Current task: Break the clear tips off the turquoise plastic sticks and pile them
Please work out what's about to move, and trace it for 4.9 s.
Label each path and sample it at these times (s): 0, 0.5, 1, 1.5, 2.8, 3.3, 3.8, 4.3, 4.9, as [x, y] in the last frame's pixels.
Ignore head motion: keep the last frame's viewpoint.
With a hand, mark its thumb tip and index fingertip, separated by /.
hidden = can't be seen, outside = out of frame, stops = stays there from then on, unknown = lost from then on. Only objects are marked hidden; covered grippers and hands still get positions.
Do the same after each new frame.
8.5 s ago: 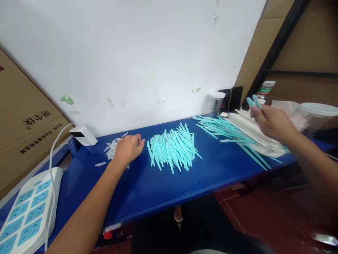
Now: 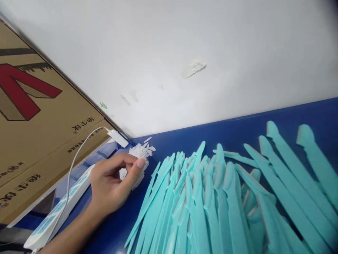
left hand: [142, 161]/[138, 172] [106, 188]/[109, 201] outside [106, 188]/[128, 194] [133, 155]/[132, 159] [96, 250]/[123, 228] [94, 195]/[100, 208] [75, 185]/[87, 200] [129, 152]/[126, 163]

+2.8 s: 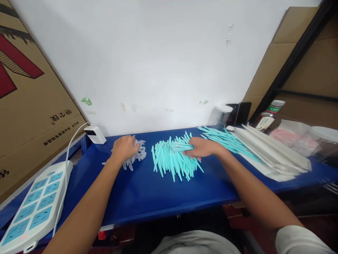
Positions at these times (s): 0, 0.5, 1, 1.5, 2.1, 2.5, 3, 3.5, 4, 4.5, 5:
bunch of turquoise plastic sticks: [182, 147] [175, 150] [174, 145] [176, 143] [185, 132] [181, 134] [172, 140] [176, 140] [181, 134] stops
left hand: [138, 144]/[134, 147] [170, 150]/[165, 154] [162, 144]/[155, 153] [162, 139]/[152, 150] [139, 141]/[131, 149] [143, 141]/[139, 143] [169, 144]/[168, 154] [160, 138]/[157, 146] [157, 151]/[149, 160] [154, 150]/[146, 158] [165, 155]/[159, 160]
right hand: [184, 154]/[195, 158] [172, 163]/[180, 161] [174, 154]/[180, 155] [174, 150]/[183, 153] [183, 135]/[190, 140] [178, 137]/[184, 141] [170, 142]/[174, 147] [169, 143]/[173, 149] [176, 138]/[181, 143] [178, 136]/[184, 140] [179, 137]/[184, 139]

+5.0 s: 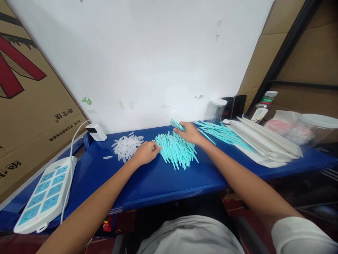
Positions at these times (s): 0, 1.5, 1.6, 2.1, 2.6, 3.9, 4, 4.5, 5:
bunch of turquoise plastic sticks: [178, 126] [168, 135] [168, 135] [170, 133] [170, 133] [170, 130] [173, 128] [172, 128] [166, 135]
left hand: [161, 148]/[156, 152] [157, 133]/[149, 145] [155, 131]/[147, 143] [154, 131]/[155, 144] [152, 131]/[150, 141] [139, 129]/[141, 139] [135, 130]/[135, 139] [142, 138]/[139, 138] [162, 135]/[161, 145]
right hand: [174, 130]/[179, 132] [164, 139]/[168, 142] [165, 138]/[168, 141] [168, 135]/[171, 138] [168, 135]/[172, 138] [166, 133]/[171, 134] [170, 130]/[175, 131] [169, 130]/[174, 132] [162, 134]/[163, 142]

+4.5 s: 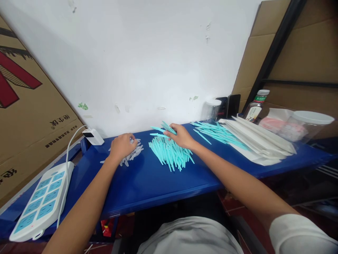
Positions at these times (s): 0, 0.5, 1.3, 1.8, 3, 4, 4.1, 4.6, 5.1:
bunch of turquoise plastic sticks: [167, 130] [160, 138] [158, 143] [159, 146] [172, 131] [168, 134] stops
left hand: [138, 140]/[136, 141] [156, 138]/[157, 147] [156, 139]/[156, 146] [156, 139]/[157, 144] [157, 148]/[149, 150] [156, 150]/[151, 154] [154, 150]/[151, 154] [147, 148]/[143, 153] [150, 148]/[146, 152]
right hand: [164, 132]/[169, 134] [156, 137]/[158, 144] [155, 138]/[155, 153] [155, 137]/[156, 156] [166, 134]/[168, 137] [166, 138]/[172, 140] [166, 138]/[172, 140] [166, 138]/[173, 140] [164, 141]/[173, 140]

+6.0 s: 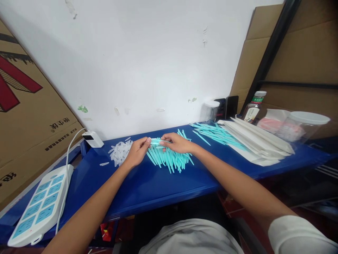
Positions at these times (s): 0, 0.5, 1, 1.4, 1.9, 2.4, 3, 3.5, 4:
bunch of turquoise plastic sticks: [157, 142] [157, 144] [158, 140] [156, 144] [162, 144] [160, 146] [172, 134] [162, 142] [160, 150]
left hand: [151, 139]/[149, 148] [151, 139]/[145, 151] [147, 135]/[139, 147] [151, 138]/[141, 149] [148, 138]/[145, 146] [149, 137]/[141, 149] [152, 139]/[143, 150] [153, 141]/[148, 153] [156, 142]/[150, 156]
right hand: [159, 144]/[163, 146] [158, 146]/[161, 150] [161, 144]/[159, 139] [163, 145]/[159, 144] [157, 147]/[159, 153] [157, 149]/[169, 150] [163, 142]/[164, 138] [160, 144]/[163, 150] [158, 154]/[170, 157]

